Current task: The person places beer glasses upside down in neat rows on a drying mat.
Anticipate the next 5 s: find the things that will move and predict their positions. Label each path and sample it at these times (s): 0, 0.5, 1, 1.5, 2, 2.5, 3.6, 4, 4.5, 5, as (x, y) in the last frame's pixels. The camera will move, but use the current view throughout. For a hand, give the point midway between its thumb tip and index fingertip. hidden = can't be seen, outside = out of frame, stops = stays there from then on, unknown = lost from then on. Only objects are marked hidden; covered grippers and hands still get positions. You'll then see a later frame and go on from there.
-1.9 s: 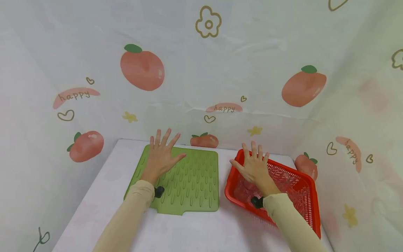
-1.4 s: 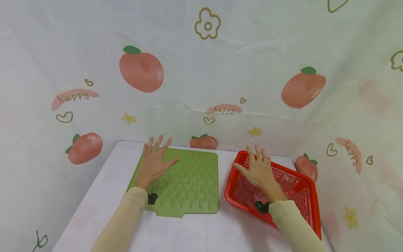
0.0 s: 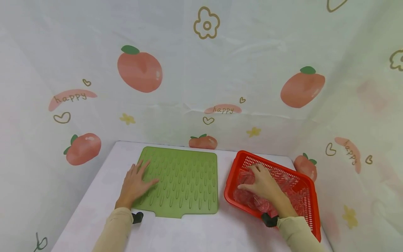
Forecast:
clear glass beer mug: (245, 186) (245, 186) (245, 186) (245, 186) (245, 186) (247, 182) (240, 164) (236, 160) (227, 157) (218, 154)
left hand: (150, 171) (146, 178) (147, 181) stops
right hand: (242, 178) (241, 182) (240, 184) (238, 185) (239, 187) (244, 180) (243, 160) (244, 156) (238, 153) (230, 150)

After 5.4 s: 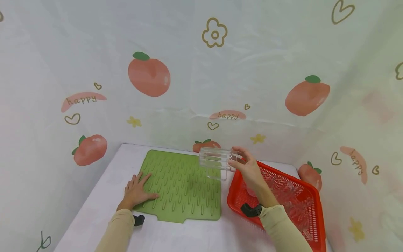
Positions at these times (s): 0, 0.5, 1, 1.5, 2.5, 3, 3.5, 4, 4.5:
clear glass beer mug: (218, 159) (210, 158) (202, 158) (194, 160) (180, 164) (175, 160) (171, 158) (170, 160) (167, 160)
right hand: (229, 155) (221, 155) (213, 154) (203, 157) (189, 160) (184, 155) (179, 154) stops

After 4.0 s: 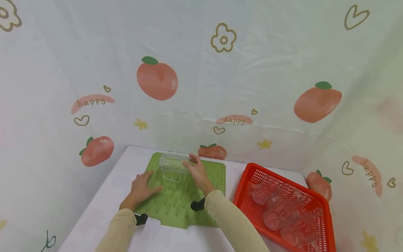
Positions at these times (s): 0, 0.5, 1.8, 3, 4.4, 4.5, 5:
clear glass beer mug: (175, 163) (172, 163) (170, 162) (163, 161) (165, 159) stops
left hand: (155, 179) (156, 159) (161, 153) (165, 158) (167, 155) stops
right hand: (184, 159) (182, 159) (180, 160) (188, 165) (193, 172) unknown

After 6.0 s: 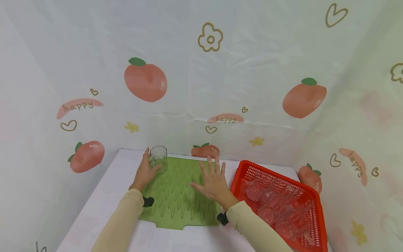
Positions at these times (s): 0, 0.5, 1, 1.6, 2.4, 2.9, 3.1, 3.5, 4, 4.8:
left hand: (151, 157) (148, 167) (147, 178) (149, 184) (149, 184) unknown
right hand: (193, 173) (198, 171) (201, 170) (211, 166) (227, 166) (236, 166) (240, 166) (249, 170) (253, 175) (254, 183)

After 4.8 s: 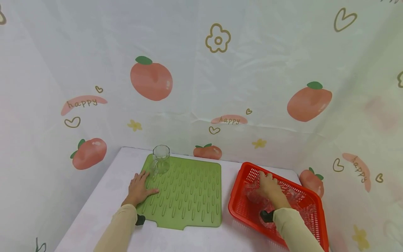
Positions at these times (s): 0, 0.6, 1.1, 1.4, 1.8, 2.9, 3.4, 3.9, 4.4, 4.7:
clear glass beer mug: (258, 191) (258, 191) (258, 190) (259, 187) (258, 185) (256, 172) (248, 165) (240, 160) (227, 159) (222, 160)
right hand: (256, 185) (256, 185) (258, 182) (259, 179) (257, 179) (254, 165) (252, 159) (244, 156) (235, 157) (230, 158)

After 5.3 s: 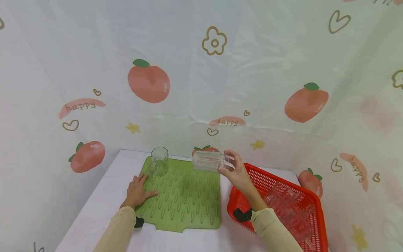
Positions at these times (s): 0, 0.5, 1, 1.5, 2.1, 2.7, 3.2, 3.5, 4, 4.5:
clear glass beer mug: (210, 162) (204, 164) (199, 166) (196, 167) (194, 167) (190, 166) (190, 166) (189, 165) stops
left hand: (149, 185) (150, 186) (150, 186) (150, 185) (146, 176) (151, 158) (168, 158) (175, 160) (180, 159) (181, 161)
right hand: (219, 161) (211, 164) (205, 165) (202, 166) (200, 165) (196, 165) stops

